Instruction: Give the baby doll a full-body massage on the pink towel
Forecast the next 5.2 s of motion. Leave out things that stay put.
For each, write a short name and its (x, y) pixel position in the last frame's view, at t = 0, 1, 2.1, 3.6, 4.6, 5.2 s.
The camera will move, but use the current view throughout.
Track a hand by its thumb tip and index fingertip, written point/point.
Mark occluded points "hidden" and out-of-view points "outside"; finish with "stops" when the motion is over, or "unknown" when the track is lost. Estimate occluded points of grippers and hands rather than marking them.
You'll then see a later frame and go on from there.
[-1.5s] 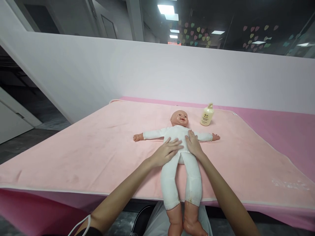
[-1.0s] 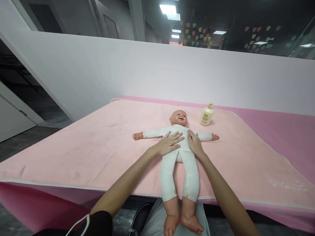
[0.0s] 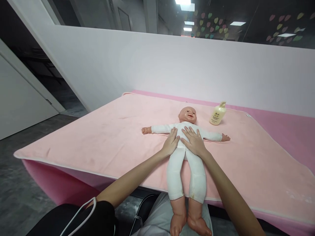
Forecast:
left hand: (179, 136)/(178, 129) (180, 137)/(178, 129) (174, 130)/(177, 129) (158, 124)/(161, 123) (176, 135)/(179, 134) (189, 131)/(190, 125)
right hand: (181, 139)/(181, 130) (188, 138)/(199, 133) (201, 133)/(200, 134) (207, 134)/(205, 138) (203, 134)/(200, 132) (188, 130)/(188, 124)

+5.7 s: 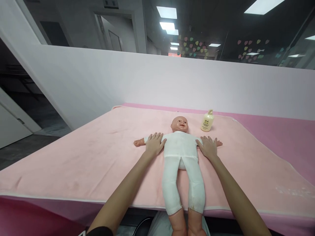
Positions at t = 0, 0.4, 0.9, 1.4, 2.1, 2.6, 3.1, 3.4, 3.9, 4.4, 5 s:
baby doll in white bodysuit: (181, 153) (181, 152) (182, 152) (181, 152) (181, 152) (181, 152) (181, 151) (181, 151) (181, 149) (180, 146) (180, 146)
left hand: (165, 140)/(164, 135) (158, 139)/(154, 139) (147, 137)/(147, 140) (134, 133)/(136, 131) (165, 142)/(166, 142) unknown
right hand: (197, 141)/(200, 138) (205, 139)/(206, 139) (209, 138)/(208, 139) (229, 137)/(228, 135) (203, 141)/(200, 140) (199, 143)/(198, 147) (208, 139)/(207, 137) (207, 136)/(207, 135) (205, 135)/(209, 134) (205, 134)/(206, 132) (206, 135)/(205, 133)

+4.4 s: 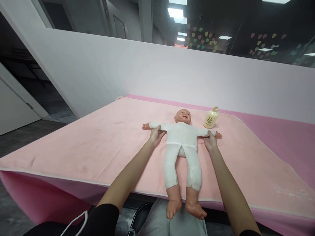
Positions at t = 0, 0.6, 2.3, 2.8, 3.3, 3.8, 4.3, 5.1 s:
left hand: (162, 125)/(161, 125) (160, 125)/(158, 125) (172, 129)/(176, 122) (167, 127)/(165, 123) (171, 129)/(170, 122) (172, 131)/(175, 124) (163, 126)/(158, 121) (171, 130)/(175, 124)
right hand: (208, 131)/(208, 129) (208, 132)/(208, 129) (196, 135)/(191, 124) (202, 129)/(203, 126) (199, 133)/(199, 126) (196, 135)/(194, 127) unknown

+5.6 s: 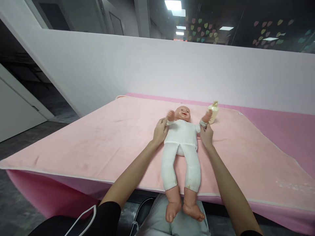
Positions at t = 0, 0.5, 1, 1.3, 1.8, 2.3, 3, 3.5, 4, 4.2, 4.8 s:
left hand: (167, 125)/(170, 119) (170, 126)/(171, 118) (163, 123)/(162, 119) (172, 129)/(180, 124) unknown
right hand: (202, 126)/(201, 123) (197, 128)/(196, 122) (205, 127)/(206, 125) (195, 131)/(191, 124) (205, 125)/(205, 125) (203, 126)/(202, 125) (194, 131)/(192, 123) (207, 128)/(207, 127) (206, 128)/(206, 128) (206, 128)/(207, 128) (206, 125)/(205, 125)

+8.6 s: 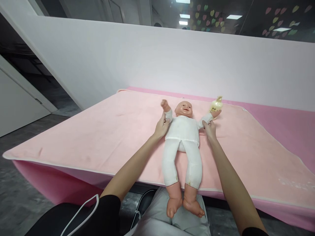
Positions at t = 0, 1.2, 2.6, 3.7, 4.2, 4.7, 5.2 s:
left hand: (171, 120)/(169, 112) (149, 118)/(140, 112) (161, 118)/(162, 113) (162, 119)/(164, 116) stops
right hand: (203, 121)/(204, 118) (207, 126)/(207, 131) (212, 127)/(213, 124) stops

